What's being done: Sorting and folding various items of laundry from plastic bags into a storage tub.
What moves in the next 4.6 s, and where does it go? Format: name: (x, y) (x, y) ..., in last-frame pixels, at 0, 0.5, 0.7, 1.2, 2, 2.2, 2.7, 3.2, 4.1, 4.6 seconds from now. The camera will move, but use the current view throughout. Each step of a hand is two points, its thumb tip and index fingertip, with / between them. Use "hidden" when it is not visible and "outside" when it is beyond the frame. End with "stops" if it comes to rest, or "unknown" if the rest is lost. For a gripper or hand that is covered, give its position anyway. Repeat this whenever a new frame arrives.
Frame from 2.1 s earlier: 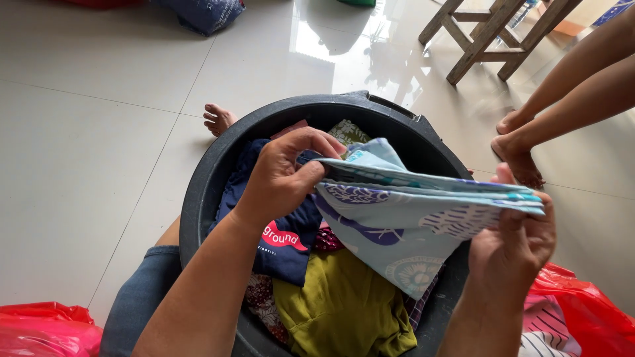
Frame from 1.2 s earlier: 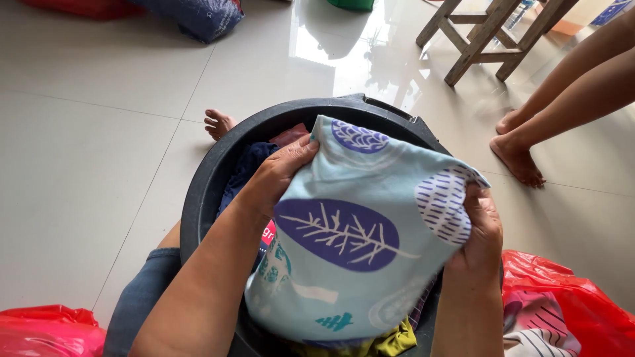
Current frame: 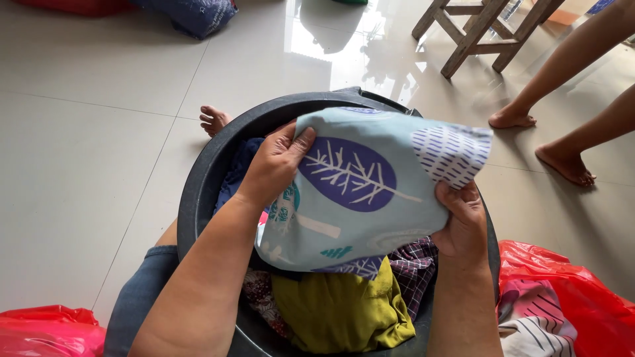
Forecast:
light blue patterned cloth: (365, 188) (380, 181) (367, 195) (357, 210) (364, 199) (362, 200) (389, 197) (376, 207) (351, 215) (353, 211)
left hand: (311, 130)/(322, 130) (327, 168)/(334, 143) (317, 146)/(324, 134) (314, 163)/(319, 142) (302, 133)/(313, 127) (308, 138)/(316, 134) (389, 240)/(393, 173) (349, 179)/(355, 159) (324, 211)/(311, 206) (320, 255)/(322, 202)
right hand: (441, 189)/(451, 166) (458, 183)/(467, 158) (501, 182)/(461, 150) (418, 184)/(414, 183) (449, 198)/(460, 199) (435, 189)/(434, 164) (417, 194)/(428, 170) (463, 173)/(434, 160) (387, 194)/(394, 182) (389, 192)/(395, 182)

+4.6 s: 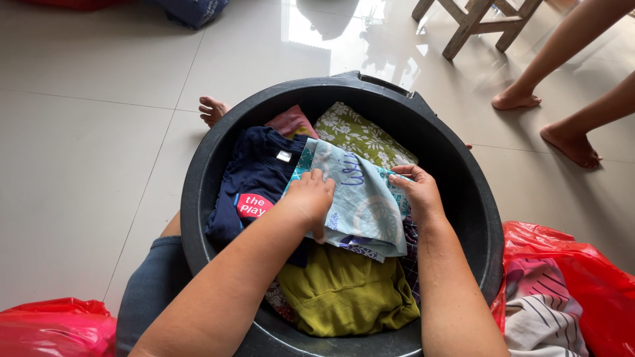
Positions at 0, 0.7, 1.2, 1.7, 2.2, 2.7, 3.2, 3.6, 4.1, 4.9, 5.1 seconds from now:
light blue patterned cloth: (353, 198) (353, 201) (350, 203) (350, 204) (351, 205) (345, 204) (346, 205) (343, 207) (343, 207) (343, 203) (342, 202)
left hand: (321, 242)/(322, 191) (292, 200)/(309, 196) (330, 156)/(324, 160) (333, 167)/(323, 162) (331, 163)/(321, 159) (307, 148)/(298, 154) (317, 152)/(312, 148) (314, 159)/(305, 162) (314, 166)/(308, 164) (311, 146)/(306, 152) (311, 147)/(305, 138)
right hand: (388, 179)/(395, 168) (392, 183)/(399, 172) (394, 187)/(396, 172) (390, 196)/(389, 179) (390, 195)/(389, 178) (391, 194)/(392, 179) (388, 195)/(389, 175) (390, 183)/(396, 172) stops

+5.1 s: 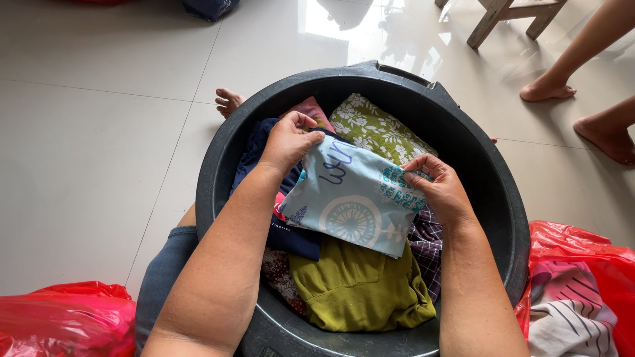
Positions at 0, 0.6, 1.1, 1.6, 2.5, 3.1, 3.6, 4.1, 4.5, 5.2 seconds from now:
light blue patterned cloth: (353, 195) (356, 190) (358, 189) (363, 183) (369, 154) (369, 167) (367, 150) (433, 150) (433, 224) (430, 225)
left hand: (322, 139)/(317, 130) (327, 129)/(315, 118) (351, 152)/(331, 137) (333, 135)/(313, 130) (328, 125)/(326, 130) (338, 165)/(329, 143) (343, 140)/(341, 140) (335, 195)/(344, 185) (340, 187)/(351, 178) (347, 189)/(350, 177)
right hand: (403, 176)/(408, 170) (410, 163)/(415, 159) (425, 158)/(423, 157) (416, 162)/(420, 161) (422, 155)/(421, 150) (426, 159)/(437, 149) (428, 158)/(367, 163) (468, 147)/(473, 133) (459, 220)/(468, 197) (409, 194)/(436, 181)

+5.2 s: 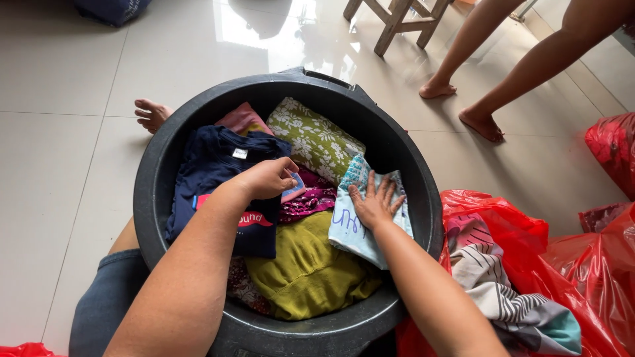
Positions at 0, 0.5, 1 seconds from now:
right hand: (350, 185)/(371, 172) (333, 207)/(351, 187) (322, 232)/(333, 204)

